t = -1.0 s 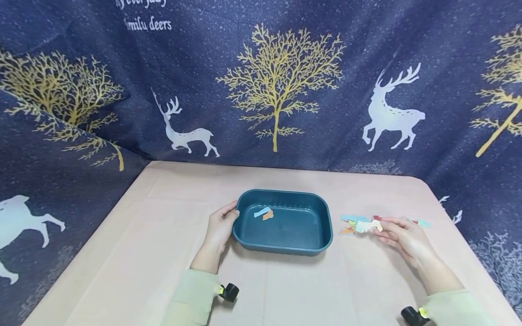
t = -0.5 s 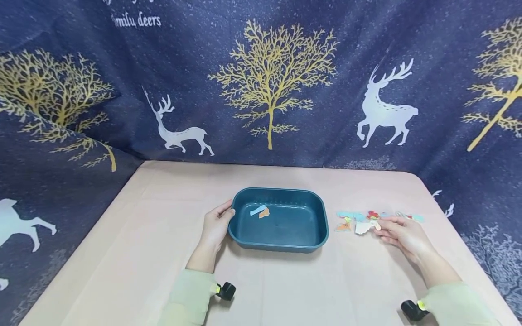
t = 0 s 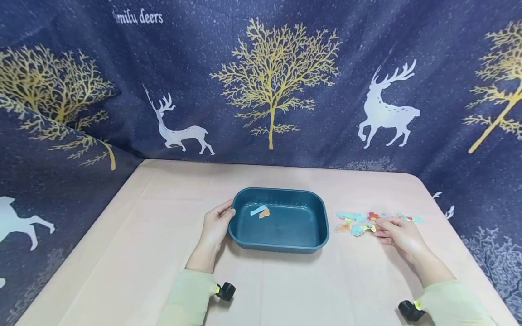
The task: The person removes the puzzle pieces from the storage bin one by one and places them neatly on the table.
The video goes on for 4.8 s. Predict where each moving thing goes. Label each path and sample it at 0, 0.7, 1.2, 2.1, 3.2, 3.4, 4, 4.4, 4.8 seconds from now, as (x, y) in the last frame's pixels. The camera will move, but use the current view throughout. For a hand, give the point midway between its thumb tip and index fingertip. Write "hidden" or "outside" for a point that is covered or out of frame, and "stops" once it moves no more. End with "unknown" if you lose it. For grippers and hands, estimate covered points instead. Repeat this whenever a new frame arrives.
orange puzzle piece: (264, 214) (264, 214) (264, 214) (264, 214) (261, 215) (261, 214) (263, 217) (269, 211) (278, 206)
right hand: (375, 223) (374, 212) (349, 204) (298, 198) (263, 211) (263, 213) (265, 215) (271, 207) (282, 202)

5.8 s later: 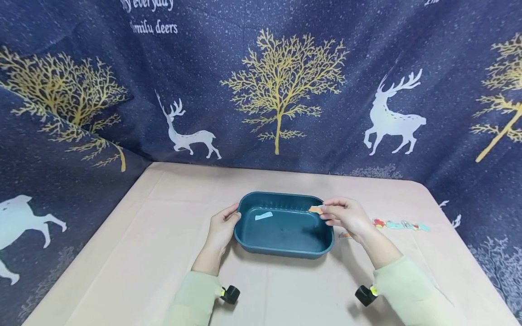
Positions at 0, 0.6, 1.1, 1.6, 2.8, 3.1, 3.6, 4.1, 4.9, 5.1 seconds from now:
orange puzzle piece: (316, 209) (335, 213) (354, 217) (372, 221) (388, 232) stops
right hand: (323, 206) (341, 210) (362, 214) (382, 219) (396, 232) (394, 233) (398, 229) (390, 222) (357, 208) (347, 206)

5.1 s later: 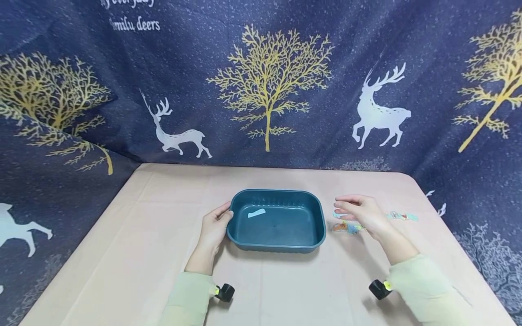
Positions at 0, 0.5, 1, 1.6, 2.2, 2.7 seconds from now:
right hand: (338, 201) (314, 198) (287, 201) (258, 204) (259, 206) (258, 211)

